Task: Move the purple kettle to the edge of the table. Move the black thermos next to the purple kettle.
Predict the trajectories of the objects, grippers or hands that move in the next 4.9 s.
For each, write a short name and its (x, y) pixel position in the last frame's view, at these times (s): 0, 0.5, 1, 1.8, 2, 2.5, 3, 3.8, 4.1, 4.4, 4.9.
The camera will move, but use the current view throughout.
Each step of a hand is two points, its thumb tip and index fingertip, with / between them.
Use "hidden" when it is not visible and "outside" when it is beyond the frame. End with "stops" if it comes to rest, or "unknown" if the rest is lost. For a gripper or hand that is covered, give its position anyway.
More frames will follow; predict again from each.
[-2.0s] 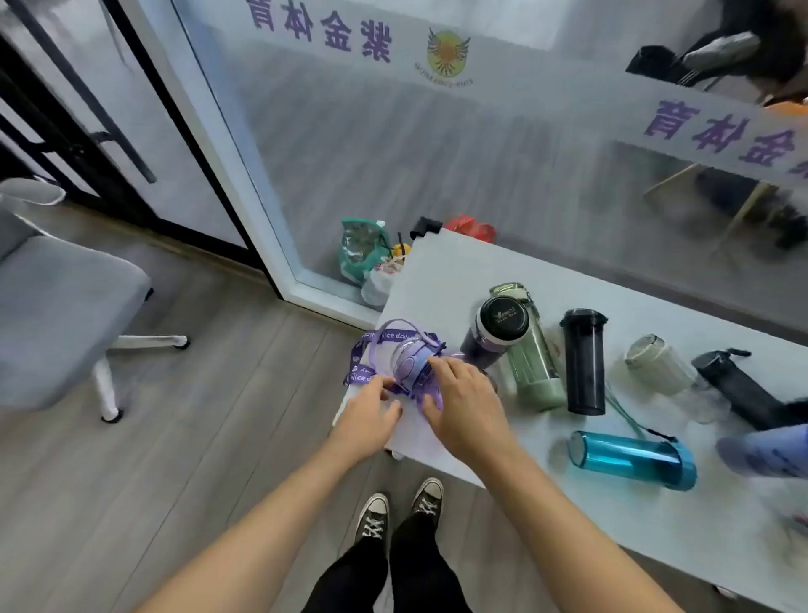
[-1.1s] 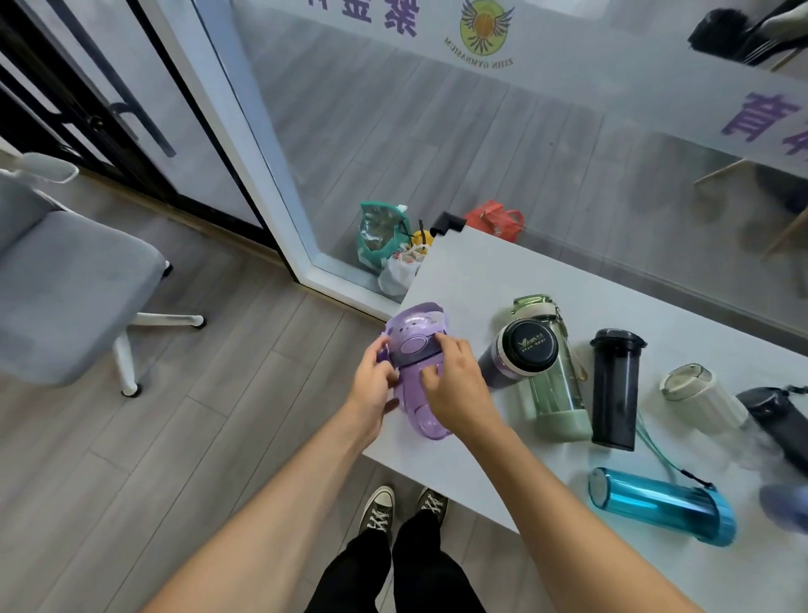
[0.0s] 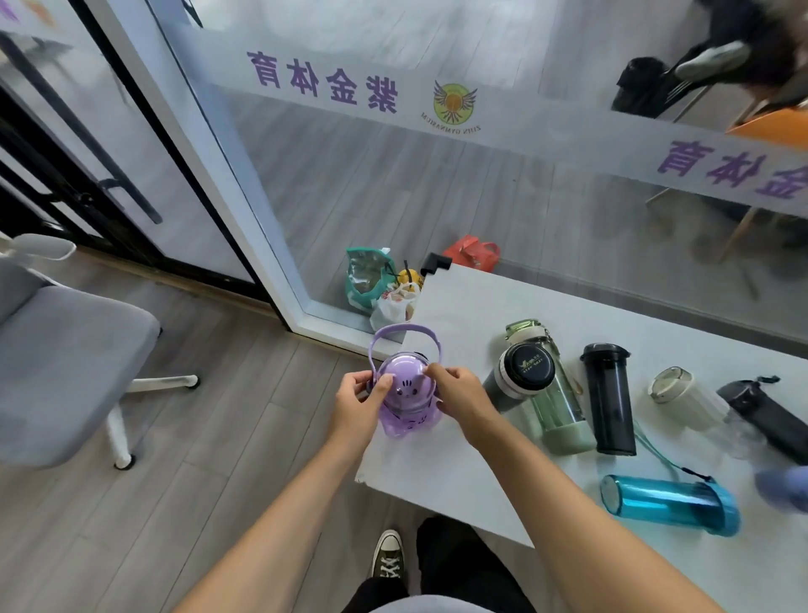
purple kettle with handle: (407, 392) (437, 317) (462, 281) (462, 271) stops
black thermos with silver band: (519, 374) (519, 374) (519, 374) (519, 374) (519, 374) (520, 371) (535, 316) (550, 273) (548, 273) (544, 280) (544, 280)
left hand: (389, 375)/(379, 376) (424, 293)/(418, 294) (453, 255)/(450, 250) (451, 243)/(441, 240) (451, 265)/(445, 257) (491, 361)/(514, 346) (498, 315)/(524, 292) (510, 290)/(536, 264) (509, 294)/(535, 263) (506, 297)/(521, 269) (520, 371)/(531, 361)
right hand: (424, 370)/(426, 384) (451, 284)/(461, 302) (483, 245)/(498, 263) (495, 240)/(510, 262) (523, 272)/(530, 278) (511, 379)/(534, 340) (535, 329)/(550, 289) (545, 283)/(560, 251) (543, 285)/(558, 252) (546, 295)/(570, 258) (531, 359)/(549, 352)

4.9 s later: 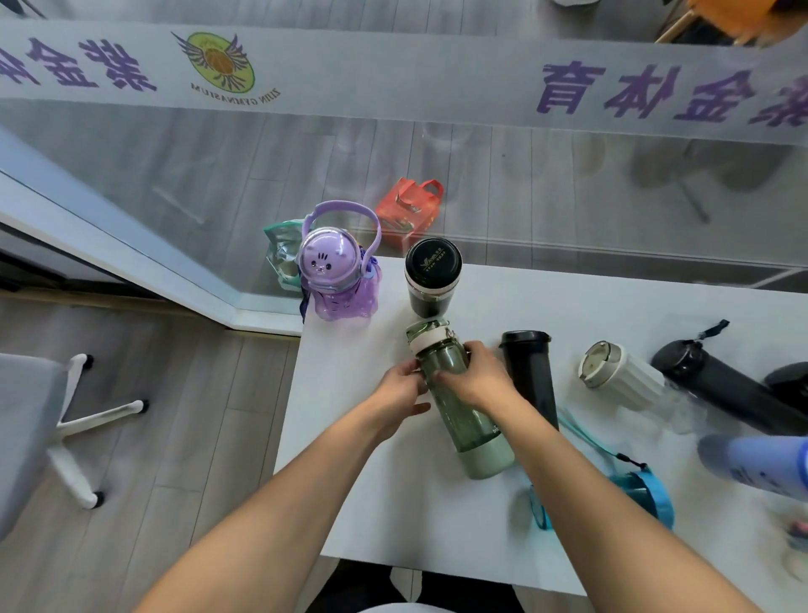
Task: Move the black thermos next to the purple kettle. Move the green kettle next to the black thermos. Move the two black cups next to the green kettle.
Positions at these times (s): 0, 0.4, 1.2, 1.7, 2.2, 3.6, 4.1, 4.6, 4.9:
green translucent kettle: (460, 399) (451, 437) (547, 367) (596, 286) (573, 287) (554, 281) stops
black translucent cup: (532, 375) (532, 375) (532, 375) (532, 375) (532, 375) (541, 403) (632, 371) (699, 300) (695, 302)
left hand: (421, 391)/(437, 370) (412, 413)/(432, 381) (465, 346)/(504, 306) (503, 312)/(537, 275) (496, 324)/(521, 279) (517, 388)/(530, 358) (573, 390)/(616, 349) (639, 330)/(686, 295) (647, 338)/(691, 305)
right hand: (434, 372)/(460, 350) (428, 394)/(470, 347) (511, 338)/(553, 290) (541, 295)/(572, 247) (534, 298)/(562, 251) (532, 373)/(560, 350) (626, 382)/(671, 337) (701, 320)/(737, 275) (695, 325)/(716, 278)

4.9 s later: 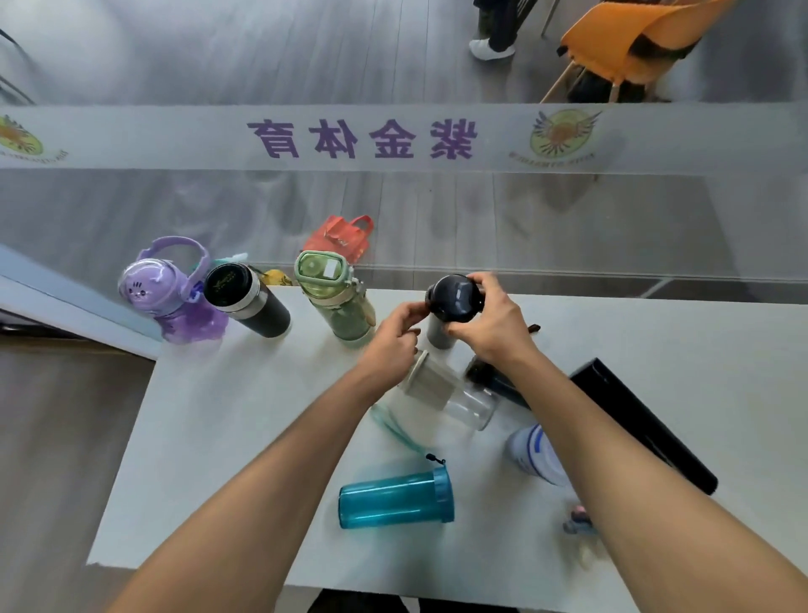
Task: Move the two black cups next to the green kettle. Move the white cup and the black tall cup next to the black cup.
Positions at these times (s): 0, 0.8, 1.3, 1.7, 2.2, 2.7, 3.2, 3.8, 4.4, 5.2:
black cup with strap: (495, 380) (495, 380) (524, 387) (545, 350) (556, 320) stops
white cup with blue-rimmed lid: (537, 452) (537, 452) (537, 452) (537, 452) (537, 452) (537, 452) (554, 448) (704, 339) (654, 325) (653, 329)
tall black flask: (646, 425) (646, 425) (646, 425) (646, 425) (646, 425) (646, 425) (646, 425) (646, 425) (646, 425) (630, 415)
left hand: (405, 340)/(433, 309) (436, 372)/(453, 352) (458, 391)/(464, 364) (508, 371)/(505, 334) (527, 354)/(531, 318) (528, 355)/(533, 318) (519, 403)/(535, 379) (573, 411)/(577, 380) (593, 370)/(588, 309) (597, 428)/(596, 376)
right hand: (445, 327)/(463, 285) (506, 360)/(518, 331) (493, 387)/(489, 342) (532, 358)/(539, 303) (554, 341)/(567, 288) (566, 344)/(592, 280) (559, 493)/(559, 411) (705, 377)/(740, 308) (662, 351)/(676, 293) (626, 427)/(646, 401)

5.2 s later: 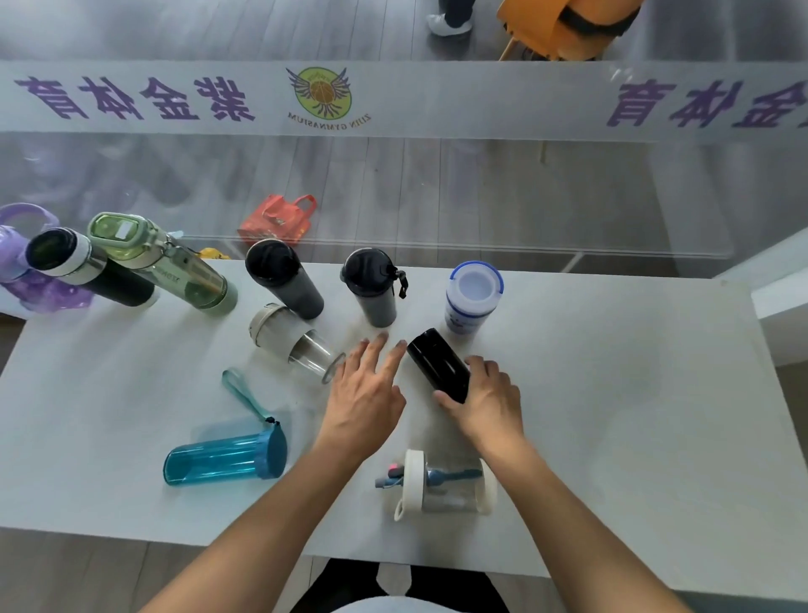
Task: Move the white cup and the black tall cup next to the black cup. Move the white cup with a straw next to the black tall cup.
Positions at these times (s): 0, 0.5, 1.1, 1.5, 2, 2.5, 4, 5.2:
white cup with blue-rimmed lid: (472, 296) (472, 296) (480, 289) (461, 281) (457, 280) (458, 282) (452, 287) (452, 287)
tall black flask: (454, 379) (449, 380) (549, 337) (544, 294) (539, 284) stops
clear white cup with straw: (441, 487) (441, 487) (441, 487) (441, 487) (441, 487) (441, 487) (461, 478) (598, 301)
left hand: (392, 387)/(399, 339) (384, 399)/(388, 357) (484, 320)/(497, 266) (458, 303)/(478, 261) (455, 301)/(473, 259) (464, 301)/(471, 259) (460, 534)/(455, 458) (548, 374)/(542, 328)
right hand: (438, 389)/(467, 365) (432, 398)/(449, 362) (530, 356)/(568, 327) (528, 315)/(562, 282) (522, 305)/(558, 275) (517, 303)/(557, 278) (444, 531)/(483, 465) (596, 324)/(621, 285)

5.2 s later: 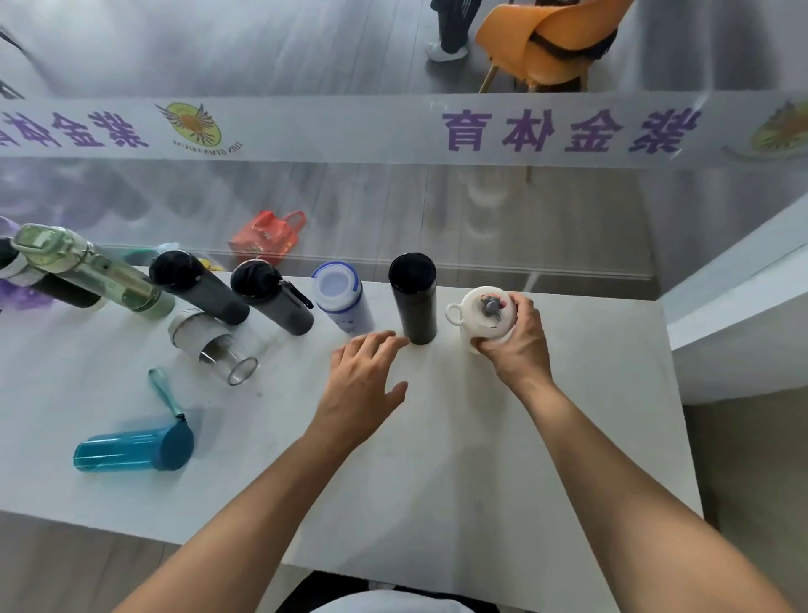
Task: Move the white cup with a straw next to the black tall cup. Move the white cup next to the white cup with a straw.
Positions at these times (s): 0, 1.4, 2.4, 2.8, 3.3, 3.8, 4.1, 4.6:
clear white cup with straw: (486, 316) (480, 318) (480, 318) (480, 318) (480, 318) (493, 315) (508, 312) (511, 307)
clear cup with off-white lid and sleeve: (212, 346) (205, 346) (224, 398) (377, 415) (547, 376) (577, 324) stops
left hand: (404, 383)/(402, 339) (132, 463)/(135, 431) (178, 443)/(157, 390) (313, 459)/(319, 396) (441, 418)/(446, 371) (489, 335)/(508, 287) (504, 331)/(525, 288) (511, 342)/(527, 288)
right hand: (472, 338)/(501, 301) (187, 379)/(210, 346) (184, 450)/(216, 393) (332, 459)/(375, 415) (517, 401)/(564, 369) (554, 346)/(596, 314) (559, 342)/(604, 310) (565, 360)/(604, 343)

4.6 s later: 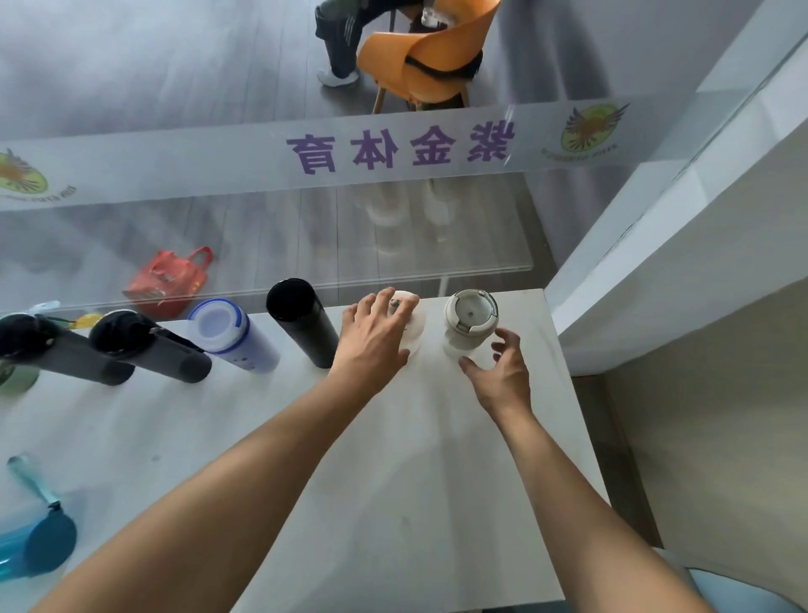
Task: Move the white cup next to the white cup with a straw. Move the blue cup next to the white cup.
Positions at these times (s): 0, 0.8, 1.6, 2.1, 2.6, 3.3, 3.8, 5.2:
black translucent cup: (63, 349) (63, 349) (63, 349) (63, 349) (64, 348) (31, 349) stops
black cup with strap: (149, 345) (149, 345) (149, 345) (149, 345) (149, 345) (155, 349) (117, 330) (117, 330)
blue translucent cup with strap: (35, 546) (35, 546) (43, 539) (60, 499) (169, 435) (200, 436) (238, 439) (390, 393)
left hand: (404, 350)/(410, 296) (67, 539)/(48, 494) outside outside (25, 363)/(31, 316) (120, 361)/(135, 314) (139, 355)/(143, 288) (289, 323)/(301, 283)
right hand: (460, 358)/(493, 335) (139, 492)/(134, 449) outside (27, 551)/(38, 480) (88, 480)/(100, 416) (118, 477)/(140, 416) (160, 477)/(188, 419) (358, 420)/(380, 368)

